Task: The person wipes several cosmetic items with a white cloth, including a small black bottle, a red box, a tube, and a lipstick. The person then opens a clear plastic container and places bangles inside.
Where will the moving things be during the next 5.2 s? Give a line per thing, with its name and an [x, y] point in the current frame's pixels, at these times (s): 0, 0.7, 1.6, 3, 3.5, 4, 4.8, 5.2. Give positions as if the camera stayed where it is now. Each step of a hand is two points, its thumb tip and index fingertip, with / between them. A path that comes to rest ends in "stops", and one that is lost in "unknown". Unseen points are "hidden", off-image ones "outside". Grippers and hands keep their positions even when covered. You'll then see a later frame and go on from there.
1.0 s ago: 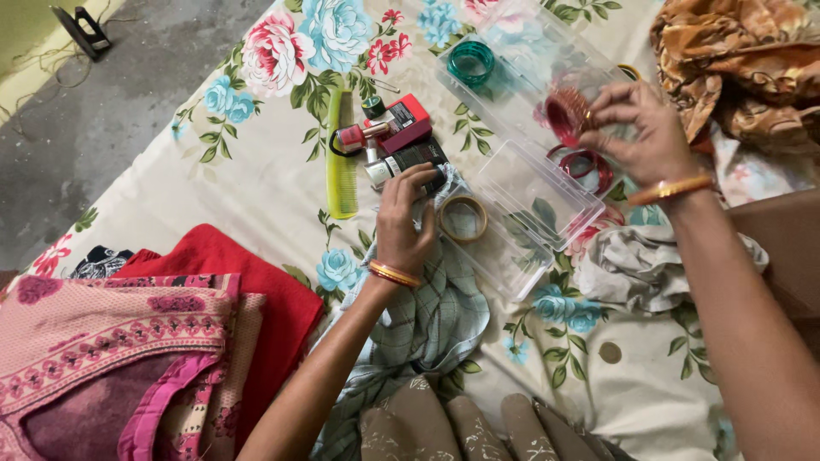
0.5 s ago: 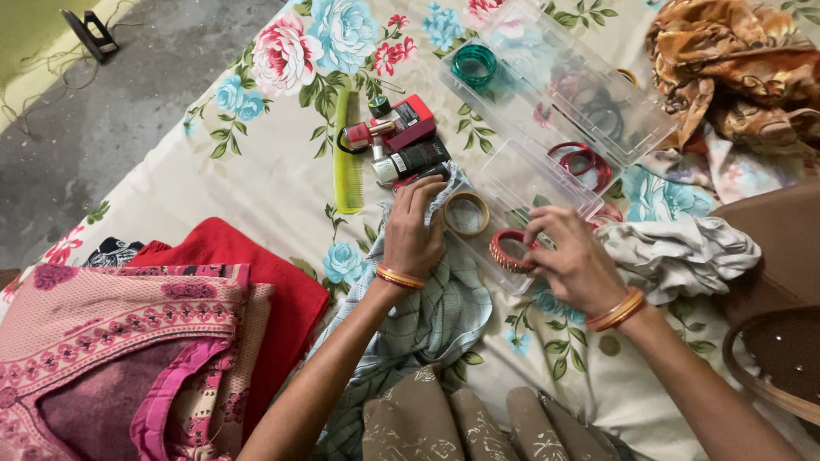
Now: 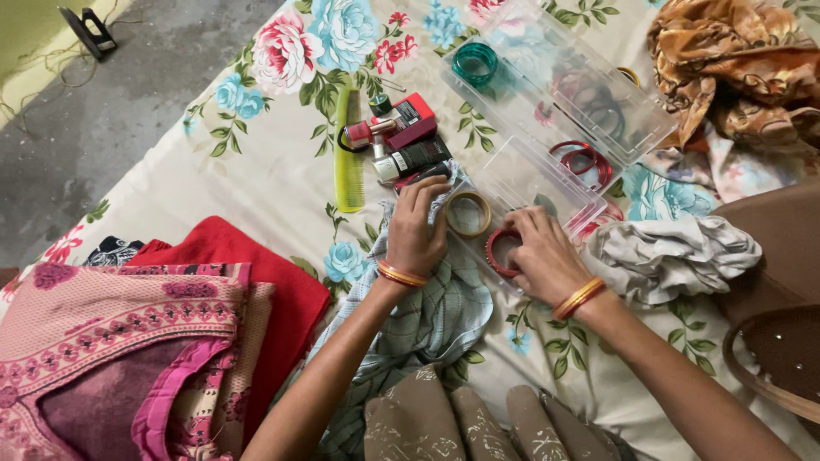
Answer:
bunch of yellow and dark green bangles: [602, 105] [602, 105] [602, 105] [647, 63] [566, 41] [520, 112] [522, 111] [526, 114]
left hand: [441, 213]/[445, 186] [502, 215]/[511, 198] [481, 109]/[495, 91] [469, 114]/[481, 105] [475, 122]/[489, 114] [469, 122]/[480, 116] [485, 122]/[496, 107] [467, 122]/[470, 111]
right hand: [520, 280]/[513, 265] [634, 196]/[658, 177] [603, 121]/[610, 46] [653, 82]/[648, 53] [596, 55]/[585, 22] [539, 114]/[505, 93] [561, 128]/[530, 98] [568, 121]/[555, 122]

